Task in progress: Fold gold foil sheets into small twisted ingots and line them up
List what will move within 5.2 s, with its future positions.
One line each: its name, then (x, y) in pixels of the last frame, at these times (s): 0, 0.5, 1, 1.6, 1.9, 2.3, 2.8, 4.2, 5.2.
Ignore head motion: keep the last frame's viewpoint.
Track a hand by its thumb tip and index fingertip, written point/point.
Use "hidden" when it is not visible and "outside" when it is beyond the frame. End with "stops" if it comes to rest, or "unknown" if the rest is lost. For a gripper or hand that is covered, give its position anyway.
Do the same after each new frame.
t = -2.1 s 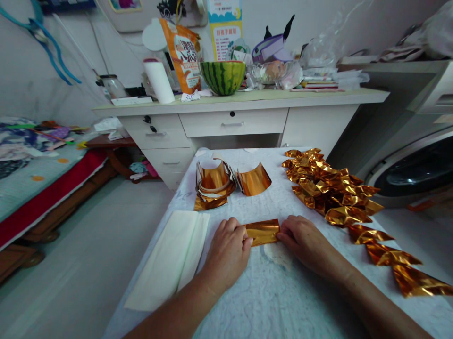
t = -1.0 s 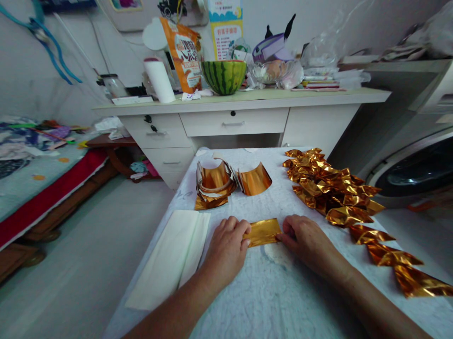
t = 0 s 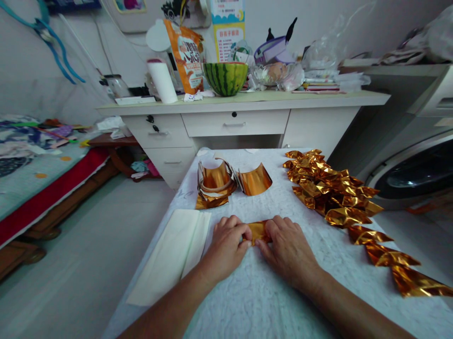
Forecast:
gold foil sheet with white backing: (258, 232) (260, 233) (264, 233) (260, 233) (261, 231) (261, 228) (263, 226) (267, 217) (262, 228)
left hand: (247, 240)/(251, 242) (245, 243)/(250, 242) (244, 244)/(250, 242) (250, 248)/(249, 242) (258, 247)/(256, 241) (257, 238)/(251, 245) (251, 238)/(254, 228) (253, 234)/(254, 232) (243, 225)/(238, 210)
right hand: (258, 238)/(266, 237) (267, 238)/(270, 234) (285, 234)/(283, 226) (271, 243)/(268, 244) (270, 240)/(268, 244) (268, 237)/(271, 245) (275, 231)/(274, 238) (283, 217)/(288, 222) (279, 222)/(284, 216)

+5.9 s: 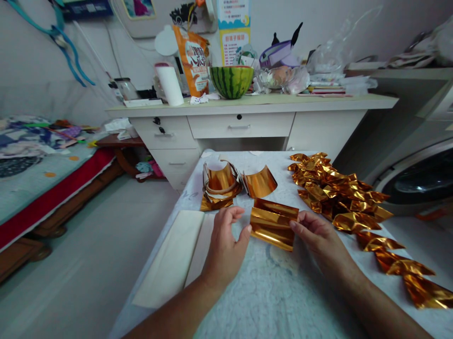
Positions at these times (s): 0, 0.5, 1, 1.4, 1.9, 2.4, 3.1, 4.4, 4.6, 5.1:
gold foil sheet with white backing: (273, 224) (265, 221) (257, 218) (267, 219) (270, 232) (268, 238) (271, 240) (267, 239) (266, 235) (267, 233)
left hand: (248, 227)/(247, 214) (269, 246)/(275, 224) (255, 230)/(258, 231) (246, 222)/(248, 224) (252, 225)/(249, 226) (249, 233)/(255, 233) (252, 241)/(267, 238) (256, 248)/(267, 241) (252, 238)/(264, 242) (257, 240)/(256, 246)
right hand: (289, 221)/(296, 230) (279, 232)/(274, 229) (270, 252)/(259, 229) (280, 227)/(284, 215) (284, 225)/(282, 229) (279, 232)/(285, 235) (286, 238)/(278, 232) (282, 252)/(275, 255) (282, 245)/(276, 250) (278, 236)/(277, 241)

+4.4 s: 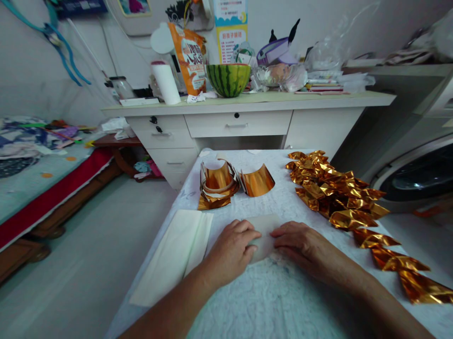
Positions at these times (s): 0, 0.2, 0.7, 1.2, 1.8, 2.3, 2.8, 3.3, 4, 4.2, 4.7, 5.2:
gold foil sheet with white backing: (265, 237) (264, 233) (264, 231) (266, 232) (263, 231) (264, 232) (269, 226) (268, 226) (269, 226) (268, 228) (265, 233) (262, 235)
left hand: (254, 246)/(265, 239) (249, 236)/(261, 240) (254, 238)/(254, 244) (251, 239)/(252, 242) (249, 237)/(240, 225) (250, 237)/(243, 231) (254, 231)/(249, 234) (253, 229)/(256, 229) (252, 228)/(253, 235) (251, 229)/(250, 233) (245, 236)/(246, 218) (247, 239)/(251, 234)
right hand: (279, 250)/(273, 253) (279, 243)/(273, 248) (276, 234)/(274, 239) (275, 232)/(279, 227) (275, 231)/(281, 225) (280, 230)/(284, 234) (282, 225)/(286, 232) (282, 225)/(290, 235) (281, 224)/(286, 236) (279, 226)/(288, 235) (277, 231)/(275, 221) (274, 237)/(274, 242)

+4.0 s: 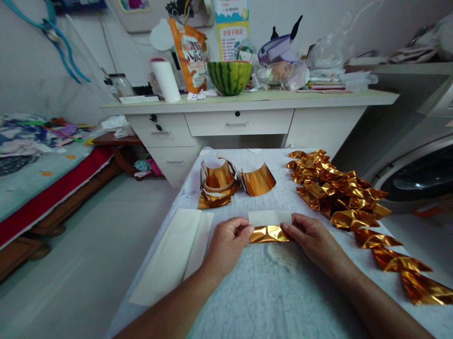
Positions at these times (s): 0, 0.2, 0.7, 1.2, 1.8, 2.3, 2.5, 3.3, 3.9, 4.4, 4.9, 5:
gold foil sheet with white backing: (270, 226) (269, 228) (266, 233) (263, 235) stops
left hand: (253, 227)/(253, 234) (252, 228)/(250, 233) (245, 235)/(247, 218) (247, 238)/(252, 233) (251, 240)/(251, 236) (246, 238)/(249, 237) (246, 237)/(243, 231) (246, 237)/(248, 234) (246, 238)/(248, 232) (248, 239)/(253, 233) (247, 239)/(250, 230) (246, 237)/(247, 226)
right hand: (282, 224)/(287, 236) (280, 226)/(289, 235) (277, 231)/(275, 220) (274, 237)/(275, 242) stops

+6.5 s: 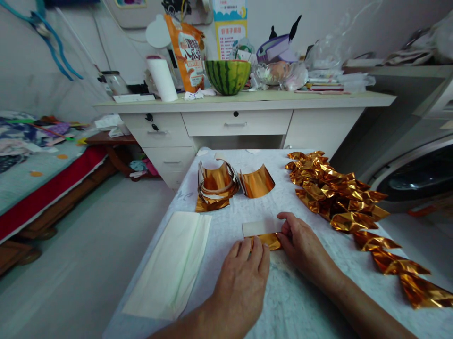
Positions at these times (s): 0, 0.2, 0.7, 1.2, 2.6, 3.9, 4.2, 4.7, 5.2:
left hand: (259, 269)/(267, 247) (259, 270)/(267, 248) (262, 273)/(266, 249) (254, 276)/(252, 254) (253, 266)/(259, 250) (245, 235)/(251, 239) (241, 230)/(251, 234) (252, 256)/(267, 250) (261, 251)/(263, 255)
right hand: (282, 233)/(276, 220) (282, 233)/(275, 220) (278, 241)/(271, 249) (267, 242)/(269, 247) (294, 240)/(286, 220) (285, 239)/(281, 244) (274, 248)/(274, 253) (276, 255)/(272, 260) (272, 249)/(273, 256)

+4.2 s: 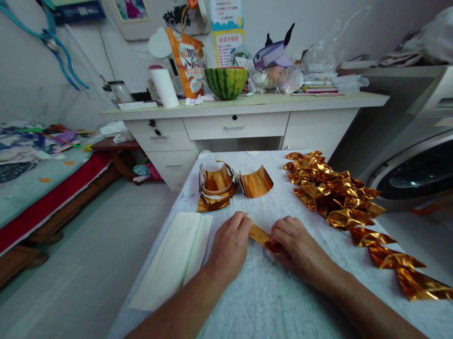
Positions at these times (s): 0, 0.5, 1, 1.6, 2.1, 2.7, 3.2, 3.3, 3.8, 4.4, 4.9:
left hand: (241, 229)/(251, 232) (252, 253)/(266, 247) (260, 248)/(263, 252) (260, 244)/(262, 251) (257, 246)/(259, 251) (257, 245)/(259, 248) (259, 247)/(267, 247) (260, 247)/(267, 247) (257, 247)/(266, 246) stops
right hand: (273, 246)/(273, 250) (275, 253)/(271, 257) (271, 246)/(272, 253) (272, 241)/(273, 249) (272, 241)/(274, 247) (271, 240)/(274, 247) (272, 238)/(274, 247) (272, 239)/(274, 246) (268, 243)/(273, 243) (276, 242)/(271, 228) (284, 241)/(274, 227)

